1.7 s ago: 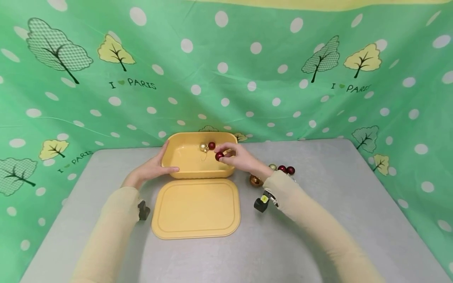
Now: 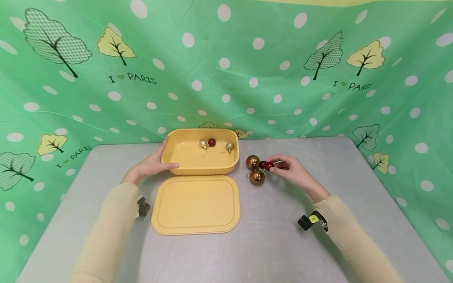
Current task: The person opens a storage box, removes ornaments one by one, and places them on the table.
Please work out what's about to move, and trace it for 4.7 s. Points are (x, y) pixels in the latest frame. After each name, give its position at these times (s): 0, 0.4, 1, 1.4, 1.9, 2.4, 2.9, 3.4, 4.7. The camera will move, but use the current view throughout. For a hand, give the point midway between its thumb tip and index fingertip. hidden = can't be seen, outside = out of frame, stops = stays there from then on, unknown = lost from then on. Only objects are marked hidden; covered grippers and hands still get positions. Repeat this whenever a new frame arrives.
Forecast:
small red ball ornament: (270, 166) (270, 177) (267, 177) stops
right hand: (267, 166) (267, 178) (265, 178) (263, 179) (267, 176) (267, 168) (249, 162) (235, 153) (204, 144)

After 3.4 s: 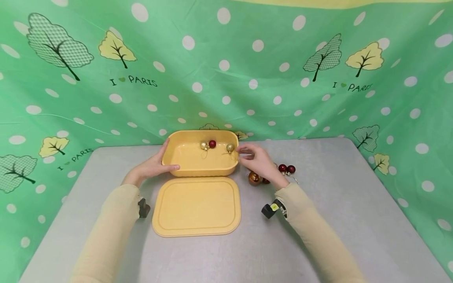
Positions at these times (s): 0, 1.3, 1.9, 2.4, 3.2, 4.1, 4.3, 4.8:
small gold ball ornament: (204, 145) (204, 145) (204, 145) (204, 145) (195, 160) (192, 165) stops
right hand: (235, 155) (205, 146) (207, 144) (201, 144) (193, 154) (183, 170) (184, 169) (184, 164)

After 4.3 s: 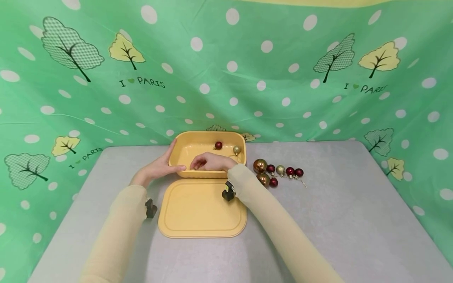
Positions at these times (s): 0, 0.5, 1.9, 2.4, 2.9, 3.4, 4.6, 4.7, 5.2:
small gold ball ornament: (197, 166) (195, 165) (225, 159) (235, 162) (249, 167) (267, 169) (284, 182) stops
right hand: (191, 170) (191, 165) (223, 161) (232, 163) (246, 167) (264, 169) (282, 184) stops

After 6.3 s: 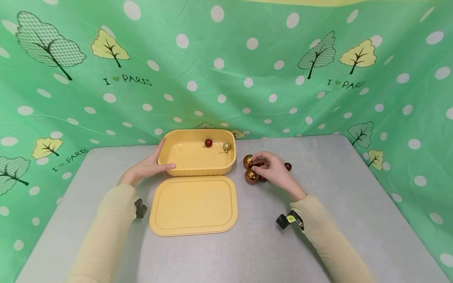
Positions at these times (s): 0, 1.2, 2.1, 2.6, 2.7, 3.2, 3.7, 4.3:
right hand: (250, 164) (216, 152) (203, 145) (200, 143) (200, 143) (202, 149) (199, 151) (198, 151)

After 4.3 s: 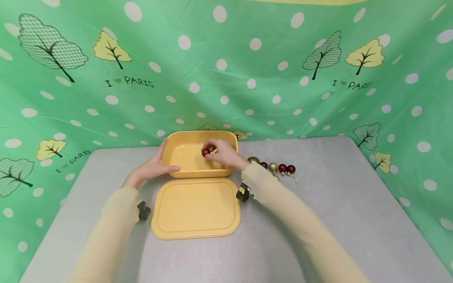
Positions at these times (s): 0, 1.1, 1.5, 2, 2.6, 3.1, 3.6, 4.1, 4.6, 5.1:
small red ball ornament: (206, 152) (227, 161) (241, 161) (261, 166) (281, 171) (287, 178) (284, 180) stops
right hand: (201, 153) (222, 162) (237, 162) (258, 166) (279, 172) (286, 178) (283, 181) (281, 180) (286, 177) (282, 166)

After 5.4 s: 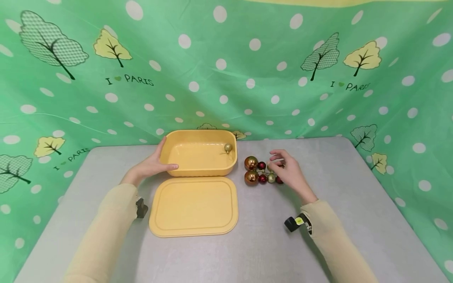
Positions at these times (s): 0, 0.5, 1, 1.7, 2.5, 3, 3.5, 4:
small gold ball ornament: (228, 147) (228, 147) (228, 147) (228, 147) (218, 148) (208, 157) (206, 159) (205, 163)
right hand: (267, 158) (243, 149) (227, 143) (214, 141) (210, 141) (204, 148) (201, 158) (199, 163)

